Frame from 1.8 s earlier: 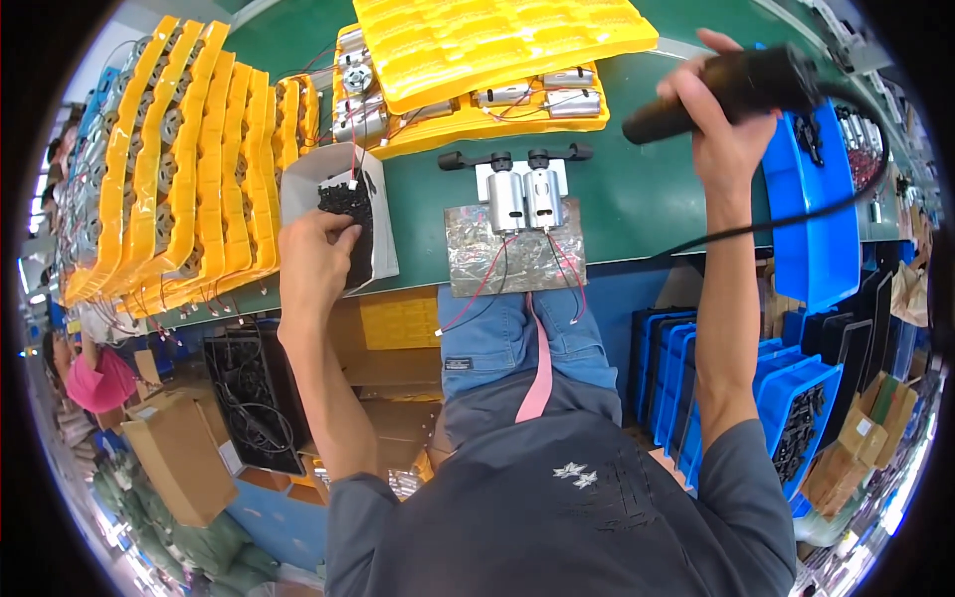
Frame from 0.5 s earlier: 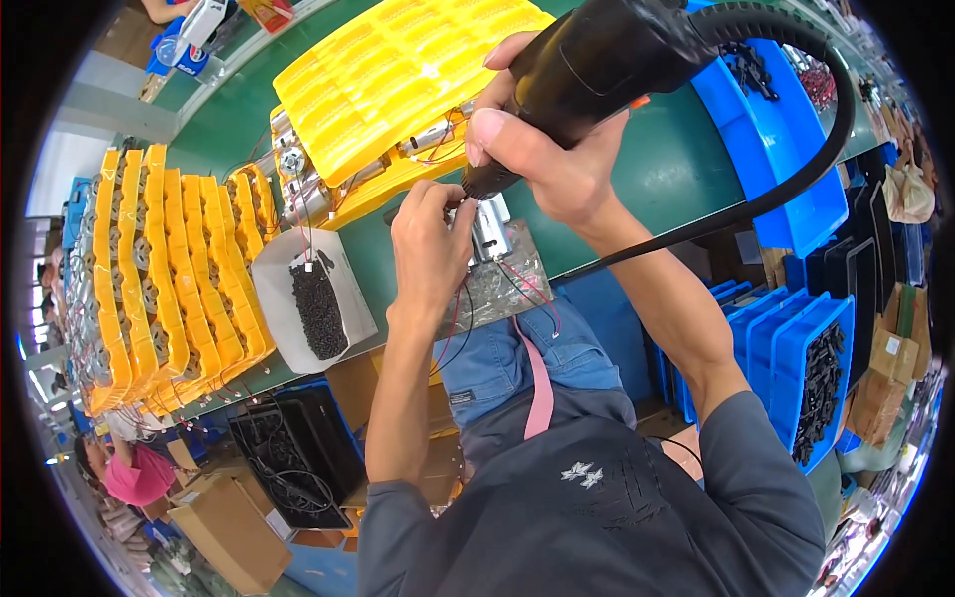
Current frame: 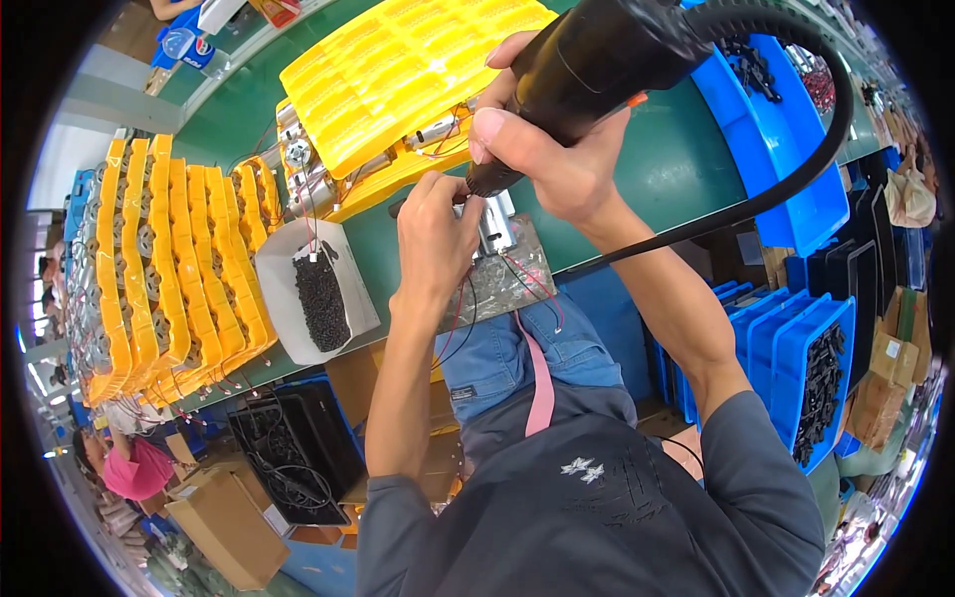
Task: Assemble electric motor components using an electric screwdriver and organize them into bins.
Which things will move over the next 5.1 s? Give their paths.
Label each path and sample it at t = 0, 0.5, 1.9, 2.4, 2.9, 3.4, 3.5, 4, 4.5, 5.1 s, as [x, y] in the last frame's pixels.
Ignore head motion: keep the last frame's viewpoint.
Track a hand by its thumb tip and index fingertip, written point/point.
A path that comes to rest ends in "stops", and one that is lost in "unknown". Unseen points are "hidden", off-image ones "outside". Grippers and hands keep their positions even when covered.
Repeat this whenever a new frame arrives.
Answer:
black electric screwdriver: [585, 75] [517, 67] [461, 92] [442, 83] [626, 195] [608, 201] [609, 196] [628, 194] [647, 173] [540, 88]
left hand: [476, 199]/[463, 193] [473, 192]/[463, 184] [506, 217]/[481, 169] [494, 208]/[466, 168] [345, 297]/[339, 294] [345, 296]/[346, 294] [344, 295]/[345, 293] [333, 287]/[329, 281] [317, 290]/[310, 285] [454, 225]/[444, 218]
right hand: [485, 122]/[489, 56] [441, 119]/[447, 69] [411, 146]/[410, 113] [415, 152]/[402, 95] [571, 216]/[586, 125] [541, 223]/[565, 133] [535, 221]/[564, 133] [541, 230]/[574, 148] [545, 214]/[579, 133] [428, 157]/[454, 68]

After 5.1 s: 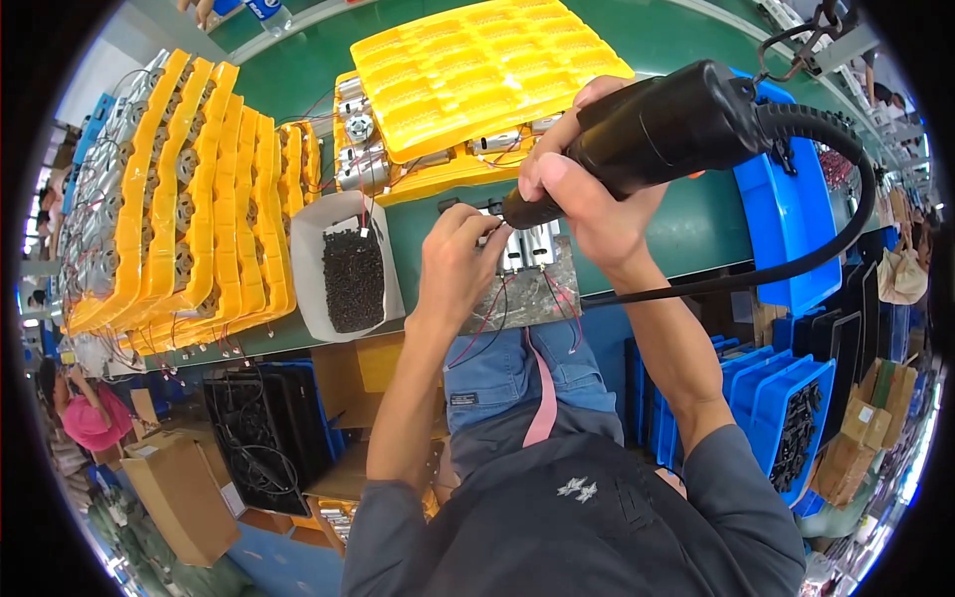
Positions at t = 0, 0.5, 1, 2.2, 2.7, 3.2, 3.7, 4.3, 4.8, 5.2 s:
black electric screwdriver: [649, 137] [589, 103] [566, 108] [569, 116] [530, 107] [467, 122] [636, 136] [727, 213] [706, 199] [667, 158]
pair of silver motors with black crank arms: [525, 243] [525, 243] [525, 243] [525, 243] [525, 243] [525, 243] [525, 243] [553, 237] [533, 237] [532, 242]
left hand: [503, 235]/[495, 226] [504, 214]/[493, 204] [509, 232]/[492, 214] [509, 230]/[495, 208] [524, 225]/[499, 197] [521, 225]/[500, 199] [518, 225]/[491, 200] [551, 198]/[539, 178] [570, 180]/[542, 190] [575, 181]/[547, 188]
right hand: [543, 165]/[580, 97] [503, 143]/[532, 80] [495, 149]/[515, 102] [498, 151]/[518, 95] [467, 155]/[467, 116] [430, 173]/[431, 137] [557, 156]/[580, 79] [667, 229]/[698, 165] [633, 198]/[663, 142] [602, 156]/[633, 109]

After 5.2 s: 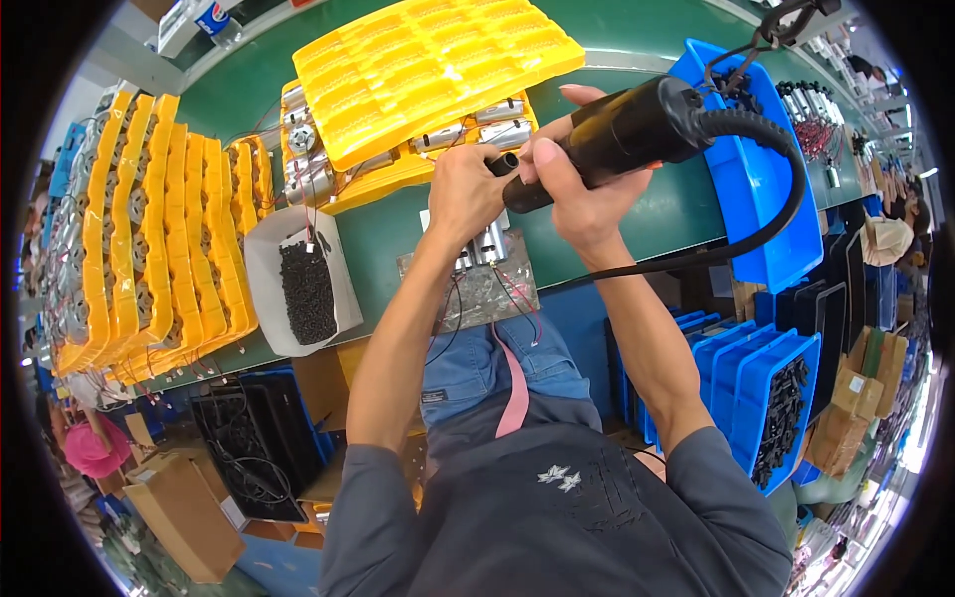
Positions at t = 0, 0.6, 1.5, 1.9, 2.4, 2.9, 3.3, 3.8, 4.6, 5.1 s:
black electric screwdriver: [612, 137] [563, 138] [776, 300] [791, 312] [784, 297] [751, 258] [704, 198] [715, 206] [700, 170] [721, 183]
pair of silver motors with black crank arms: [480, 236] [449, 230] [617, 109] [626, 110] [623, 100] [627, 93] stops
empty yellow plastic tray: [430, 75] [430, 75] [430, 75] [430, 75] [430, 75] [430, 75] [424, 58] [332, 14] [296, 472] [378, 398]
left hand: [524, 167]/[495, 177] [433, 144]/[425, 173] [648, 77]/[638, 78] [654, 103]/[633, 63] [641, 131]/[631, 76] [474, 49]/[435, 14] [314, 103]/[298, 108] [192, 182]/[197, 181] [301, 535]/[292, 534] [396, 436]/[397, 432]
right hand: [538, 142]/[571, 87] [512, 152]/[537, 102] [754, 280]/[794, 239] [753, 277]/[798, 237] [742, 267]/[786, 226] [721, 253]/[755, 200] [666, 216]/[691, 155] [673, 223]/[702, 169] [655, 200]/[678, 143] [672, 200]/[702, 144]

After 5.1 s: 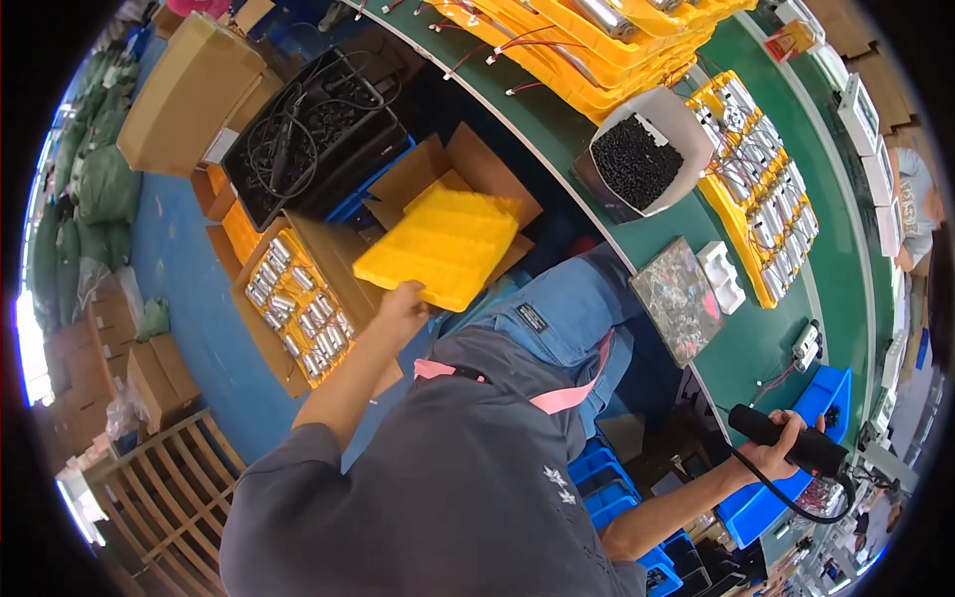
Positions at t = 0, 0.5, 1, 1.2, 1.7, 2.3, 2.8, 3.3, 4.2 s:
black electric screwdriver: [791, 442] [794, 438] [791, 440] [789, 450] [788, 449] [805, 405] [823, 356] [842, 368] [842, 368]
empty yellow plastic tray: [443, 245] [458, 232] [453, 223] [464, 223] stops
silver motor with wires: hidden hidden hidden hidden hidden [782, 152] [728, 107] [688, 80] [732, 132]
left hand: [417, 282]/[419, 280] [486, 243]/[482, 238] [476, 256]/[475, 256] [483, 264]/[482, 268] [495, 264]/[492, 254] [727, 223]/[713, 201] [690, 83]/[691, 70] [692, 59]/[683, 66] [705, 136]/[702, 115]
right hand: [794, 417]/[821, 415] [798, 412]/[823, 410] [796, 418]/[820, 416] [795, 425]/[820, 424] [793, 422]/[820, 423] [794, 384]/[817, 366] [797, 386]/[830, 343] [827, 433]/[835, 431] [799, 477]/[812, 470]

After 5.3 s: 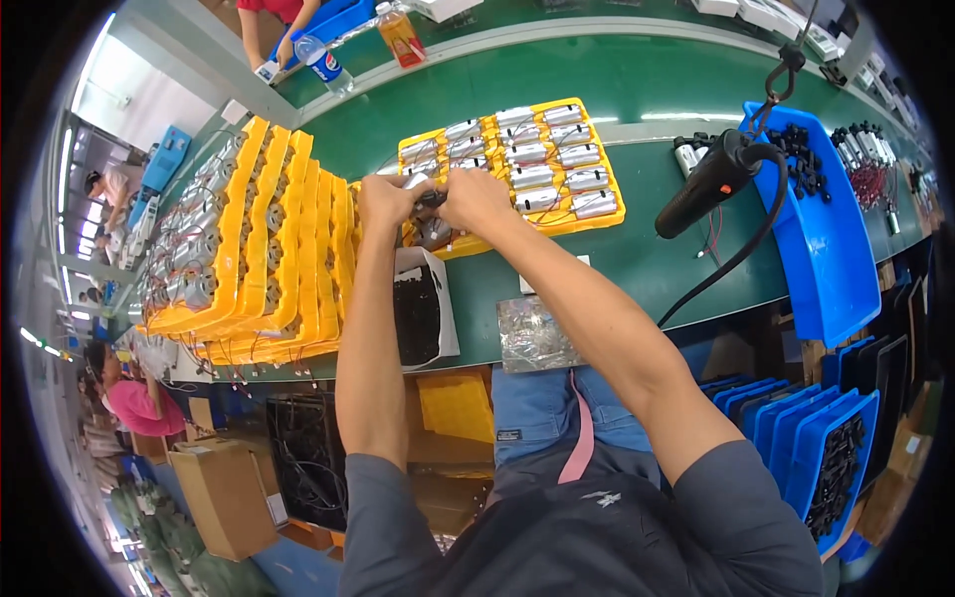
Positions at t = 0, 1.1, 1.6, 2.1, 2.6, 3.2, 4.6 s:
silver motor with wires: [416, 187] [516, 341] [572, 371] [566, 365] [573, 303] [571, 281] [571, 286]
black plastic crank arm: [433, 199] [551, 294] [593, 325] [581, 327] [577, 271] [571, 253] hidden
left hand: [428, 189]/[404, 189] [480, 324]/[508, 305] [584, 376]/[569, 336] [581, 370]/[560, 338] [588, 311]/[559, 289] [583, 286]/[562, 280] [592, 184]/[562, 167]
right hand: [440, 210]/[452, 197] [558, 285]/[532, 272] [595, 342]/[594, 310] [600, 341]/[588, 320] [584, 271]/[581, 263] [576, 249]/[573, 244] [787, 183]/[796, 185]

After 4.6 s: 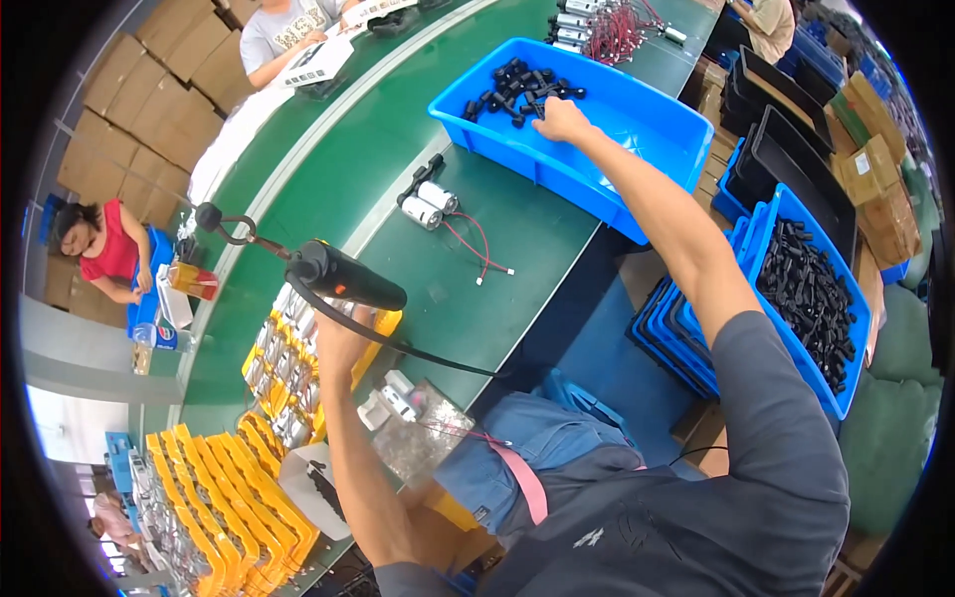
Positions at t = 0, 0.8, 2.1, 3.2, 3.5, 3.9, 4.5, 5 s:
silver motor with wires: hidden [318, 324] [346, 501] [441, 474] [399, 441] [384, 407] [387, 412] [385, 422]
black plastic crank arm: [540, 110] [621, 272] [477, 482] [423, 444] [381, 409] [369, 383] [372, 390] [339, 422]
left hand: [363, 303]/[341, 305] [297, 335]/[314, 316] [341, 521]/[332, 481] [461, 474]/[417, 458] [411, 437]/[391, 441] [396, 406]/[378, 417] [396, 401]/[356, 403] [389, 421]/[352, 425]
right hand: [537, 121]/[549, 112] [623, 278]/[630, 242] [461, 486]/[455, 475] [429, 449]/[406, 440] [381, 414]/[371, 406] [372, 382]/[366, 380] [376, 383]/[369, 381] [339, 401]/[313, 400]

